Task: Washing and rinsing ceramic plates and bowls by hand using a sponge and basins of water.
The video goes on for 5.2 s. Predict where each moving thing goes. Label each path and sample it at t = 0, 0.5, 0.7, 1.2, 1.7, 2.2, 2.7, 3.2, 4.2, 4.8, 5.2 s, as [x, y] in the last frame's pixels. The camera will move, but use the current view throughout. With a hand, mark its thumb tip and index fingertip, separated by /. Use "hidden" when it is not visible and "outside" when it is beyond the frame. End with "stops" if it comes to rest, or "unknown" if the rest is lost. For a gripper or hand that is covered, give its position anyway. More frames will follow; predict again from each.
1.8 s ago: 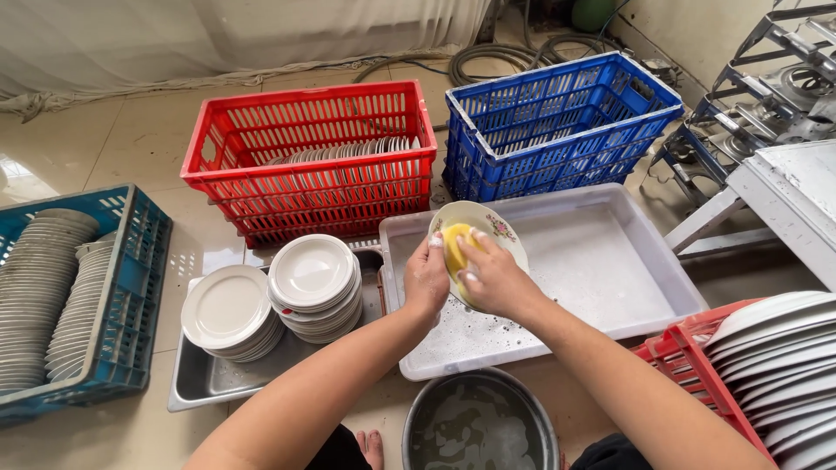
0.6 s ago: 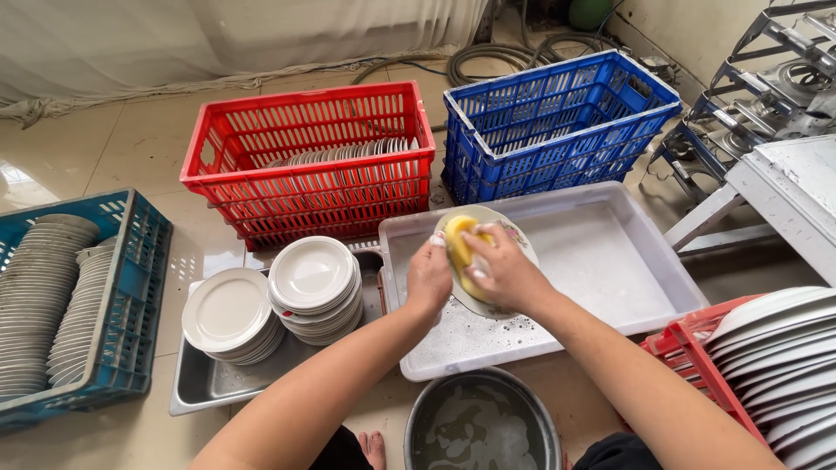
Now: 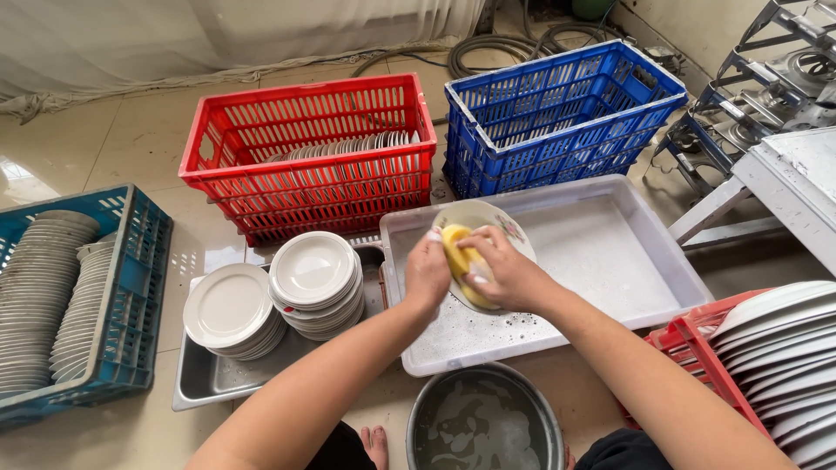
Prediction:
white floral-rimmed ceramic dish: [483, 255] [489, 262] [465, 249] [468, 256] [436, 256] [439, 277] [504, 399] [489, 423] [481, 418] stops
yellow sponge: [464, 261] [473, 251] [487, 280] [471, 283] [534, 289] [456, 284] stops
left hand: [436, 231]/[459, 245] [439, 235]/[461, 248] [412, 230]/[432, 236] [417, 237]/[437, 245] [410, 240]/[407, 229] [402, 266]/[399, 254] [455, 407]/[452, 387] [466, 412]/[456, 407] [444, 398]/[449, 422] [445, 392]/[445, 419] [439, 403]/[446, 427]
right hand: [469, 280]/[461, 247] [477, 271]/[472, 233] [497, 293]/[475, 270] [486, 296]/[463, 274] [533, 294]/[524, 279] [490, 289]/[479, 292] [539, 389]/[534, 362] [527, 418]/[515, 400] [463, 417]/[477, 409] [483, 421]/[499, 414] [447, 430]/[454, 422]

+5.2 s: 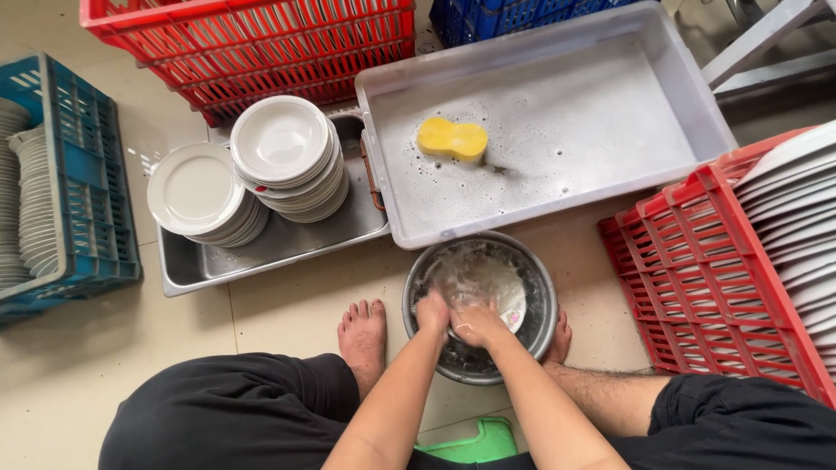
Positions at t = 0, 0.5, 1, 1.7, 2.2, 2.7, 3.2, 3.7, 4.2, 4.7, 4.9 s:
left hand: [439, 284]/[447, 307] [432, 301]/[445, 312] [423, 270]/[430, 295] [438, 294]/[445, 307] [434, 288]/[442, 306] [436, 257]/[450, 280] [443, 275]/[436, 293] [431, 297]/[443, 297] [431, 297]/[439, 293] [429, 285]/[438, 291] [432, 290]/[439, 294]
right hand: [448, 309]/[456, 302] [473, 305]/[490, 300] [452, 314]/[467, 312] [450, 318]/[451, 309] [461, 303]/[481, 307] [488, 296]/[473, 290] [500, 262]/[508, 271] [458, 284]/[474, 271] [454, 301]/[478, 278] [454, 297]/[456, 287] [455, 310]/[445, 294]

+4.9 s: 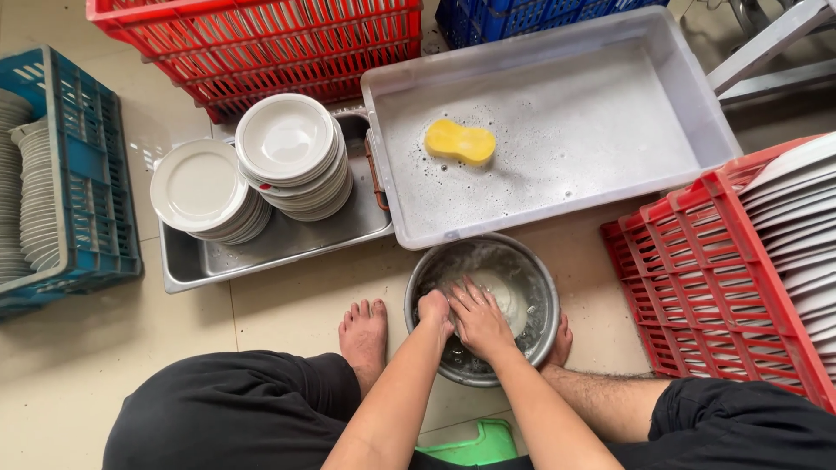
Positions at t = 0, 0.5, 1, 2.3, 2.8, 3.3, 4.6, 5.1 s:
white floral-rimmed ceramic dish: [486, 307] [481, 304] [483, 311] [479, 301] [485, 301] [475, 314] [367, 172] [267, 117]
left hand: [433, 291]/[440, 295] [436, 298]/[448, 294] [428, 294]/[440, 298] [441, 285]/[440, 294] [445, 281]/[447, 290] [440, 300]/[447, 299] [296, 172]/[297, 173] [205, 134]/[211, 124]
right hand: [457, 314]/[447, 297] [466, 291]/[496, 273] [451, 334]/[444, 313] [505, 289]/[519, 281] [456, 311]/[466, 309] [462, 326]/[461, 334] [430, 162]/[440, 150] [325, 110]/[331, 91]

